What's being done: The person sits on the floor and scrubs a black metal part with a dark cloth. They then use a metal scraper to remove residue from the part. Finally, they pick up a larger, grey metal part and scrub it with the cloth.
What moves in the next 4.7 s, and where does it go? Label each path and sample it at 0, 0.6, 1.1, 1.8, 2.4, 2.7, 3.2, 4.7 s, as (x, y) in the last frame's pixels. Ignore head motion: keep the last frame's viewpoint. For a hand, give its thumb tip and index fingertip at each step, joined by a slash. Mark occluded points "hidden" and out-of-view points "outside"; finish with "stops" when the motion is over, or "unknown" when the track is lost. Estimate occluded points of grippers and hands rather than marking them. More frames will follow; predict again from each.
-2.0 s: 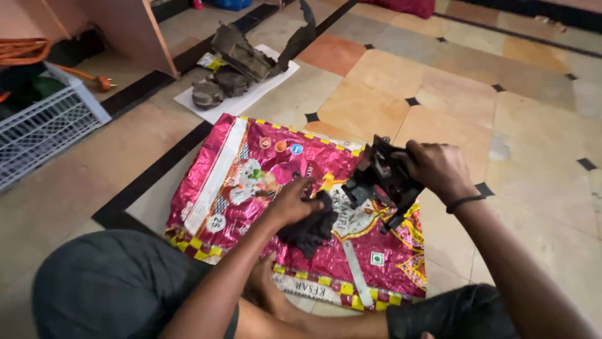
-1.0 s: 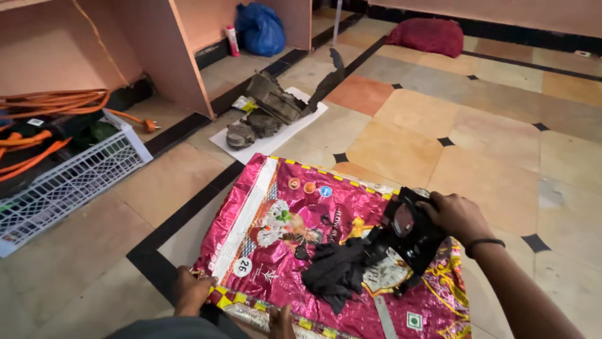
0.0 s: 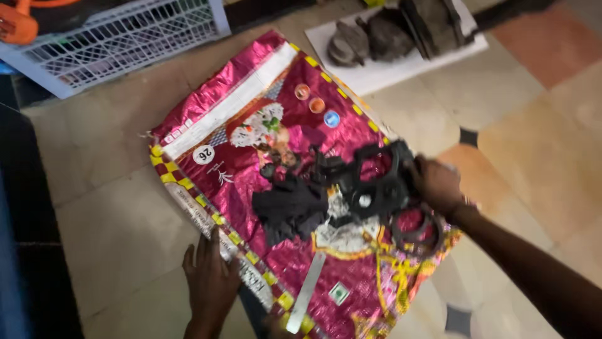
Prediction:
black metal bracket part: (372, 184) (367, 184) (357, 169) (481, 181) outside outside outside hidden
dark cloth: (288, 211) (288, 211) (288, 211) (288, 211) (288, 211) (288, 211) (288, 211) (313, 183)
pink printed sack: (301, 193) (301, 185) (365, 214) stops
large dusty grey part: (437, 24) (437, 24) (437, 24) (437, 24) (437, 24) (452, 15) outside (397, 18)
left hand: (235, 255)/(212, 229) (220, 259)/(219, 224) (231, 164)/(214, 141) (384, 202)/(373, 172) (379, 189)/(374, 170) (387, 132)/(386, 129) (435, 41)/(431, 40) (297, 201)/(295, 190)
right hand: (404, 166)/(416, 167) (401, 177)/(406, 165) (372, 154)/(384, 158) (416, 117)/(409, 125) (502, 33)/(471, 56) (469, 36)/(450, 37) outside (487, 3)/outside

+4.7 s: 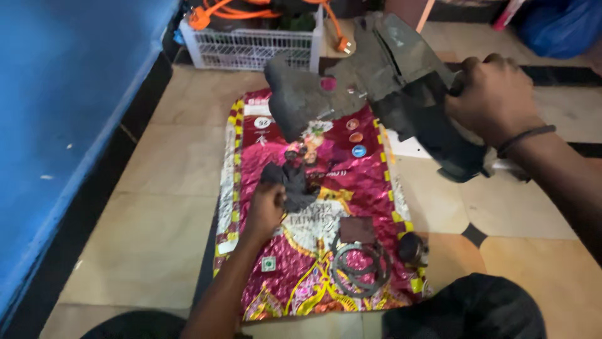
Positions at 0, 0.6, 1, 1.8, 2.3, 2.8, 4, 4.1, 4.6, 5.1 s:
dark cloth: (290, 185) (216, 197) (238, 193) (241, 217) (233, 219) stops
flat metal scraper: (229, 247) (229, 247) (229, 247) (229, 247) (246, 234) (230, 211) (233, 175) (228, 176) (229, 187) (212, 199)
large dusty grey part: (386, 89) (301, 139) (301, 180) (291, 179) (297, 160) (302, 164) (288, 164) (285, 164) (281, 165) (279, 166)
left hand: (279, 200)/(281, 192) (212, 193)/(215, 186) (204, 187)/(212, 185) (233, 199)/(231, 196) (226, 245)/(225, 230) (231, 223)/(225, 220) (238, 179)/(236, 181) (238, 181)/(237, 181) (236, 193)/(239, 192) (215, 198)/(217, 196)
right hand: (444, 94)/(467, 76) (369, 161)/(397, 120) (369, 193)/(378, 145) (338, 163)/(326, 117) (352, 162)/(372, 98) (337, 175)/(315, 181) (302, 168)/(293, 178) (301, 170)/(293, 179) (297, 171)/(290, 179) (294, 173)/(294, 167)

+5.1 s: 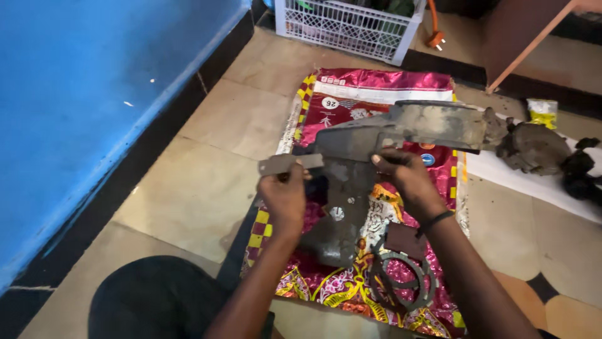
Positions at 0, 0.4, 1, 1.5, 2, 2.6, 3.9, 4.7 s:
flat metal scraper: (291, 164) (301, 165) (299, 167) (314, 167) (328, 174) (288, 158) (307, 162) (300, 157)
left hand: (300, 162)/(301, 162) (307, 163)/(307, 165) (310, 166)/(312, 169) (317, 165)/(319, 168) (331, 173)/(329, 174) (296, 157)/(296, 161) (312, 181)/(318, 171) (305, 159)/(305, 154)

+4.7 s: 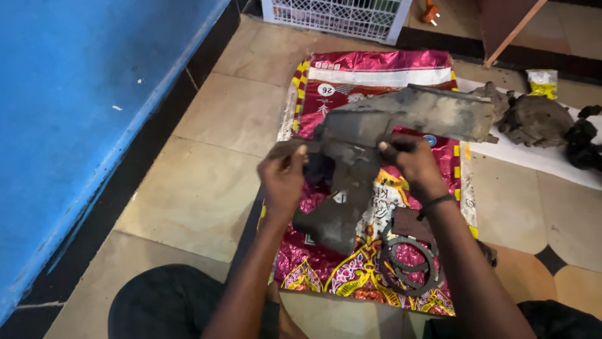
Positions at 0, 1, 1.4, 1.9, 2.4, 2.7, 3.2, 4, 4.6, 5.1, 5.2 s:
dark cloth: (318, 169) (330, 160) (299, 180) (407, 212) (384, 160) (330, 164) (345, 163) (428, 217) (437, 209) stops
flat metal scraper: (295, 148) (307, 148) (260, 129) (364, 160) (299, 155) (259, 143) (240, 118) (377, 187) (350, 140) (342, 131) (333, 126)
large dusty grey part: (365, 134) (420, 123) (446, 119) (446, 119) (446, 119) (446, 119) (446, 119) (446, 119) (474, 128) (418, 135) (414, 140)
left hand: (301, 149)/(301, 144) (308, 146)/(310, 145) (267, 126)/(262, 122) (368, 156)/(369, 158) (302, 150)/(306, 153) (273, 142)/(275, 144) (263, 111)/(265, 112) (384, 185)/(388, 183) (356, 140)/(355, 136) (349, 138)/(348, 129) (342, 131)/(342, 127)
right hand: (380, 146)/(379, 145) (436, 132)/(419, 134) (418, 171)/(428, 155) (422, 196)/(415, 183) (393, 165)/(386, 155) (332, 163)/(321, 147) (394, 108)/(378, 111) (436, 198)/(436, 188) (443, 130)/(426, 135) (380, 135)/(374, 136) (374, 138)/(368, 136)

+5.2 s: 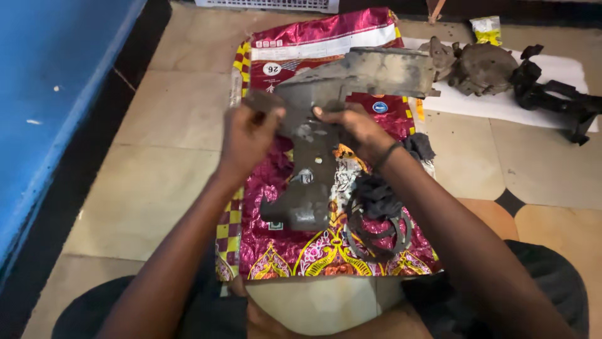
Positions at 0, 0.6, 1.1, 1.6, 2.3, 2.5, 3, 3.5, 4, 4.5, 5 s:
flat metal scraper: (268, 105) (259, 118) (256, 127) (214, 119) (235, 119) (231, 116) (233, 116) (236, 116) (245, 114) (240, 109) (233, 116)
large dusty grey part: (325, 99) (299, 115) (295, 114) (266, 87) (238, 90) (240, 93) (246, 93) (258, 94) (258, 89) (253, 84) (252, 85)
left hand: (279, 108)/(279, 104) (266, 124)/(266, 119) (263, 133)/(263, 131) (220, 118)/(221, 117) (239, 117)/(240, 115) (237, 117)/(238, 118) (257, 150)/(256, 139) (245, 116)/(244, 119) (258, 120)/(256, 125) (249, 112)/(252, 115) (252, 117)/(253, 119)
right hand: (320, 112)/(314, 112) (307, 113)/(304, 114) (302, 115)/(301, 118) (320, 116)/(316, 117) (315, 115)/(312, 118) (313, 116)/(312, 119) (321, 111)/(316, 110) (327, 113)/(322, 112) (328, 112)/(321, 111) (333, 112)/(327, 109) (330, 112)/(327, 111)

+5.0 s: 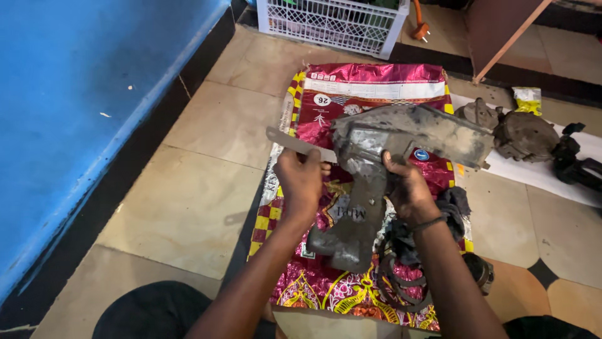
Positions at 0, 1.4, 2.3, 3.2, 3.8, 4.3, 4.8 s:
flat metal scraper: (301, 145) (317, 156) hidden (308, 147) (306, 161) (304, 164) (302, 167)
large dusty grey part: (378, 146) (373, 146) (365, 143) (361, 139) stops
left hand: (318, 149)/(318, 150) (324, 160)/(324, 165) (329, 160)/(328, 159) (309, 149)/(309, 152) (316, 153)/(309, 158) (321, 156)/(316, 158) (313, 158)/(307, 160)
right hand: (387, 156)/(381, 154) (380, 156)/(373, 154) (371, 154)/(367, 151) (358, 147)/(355, 145) stops

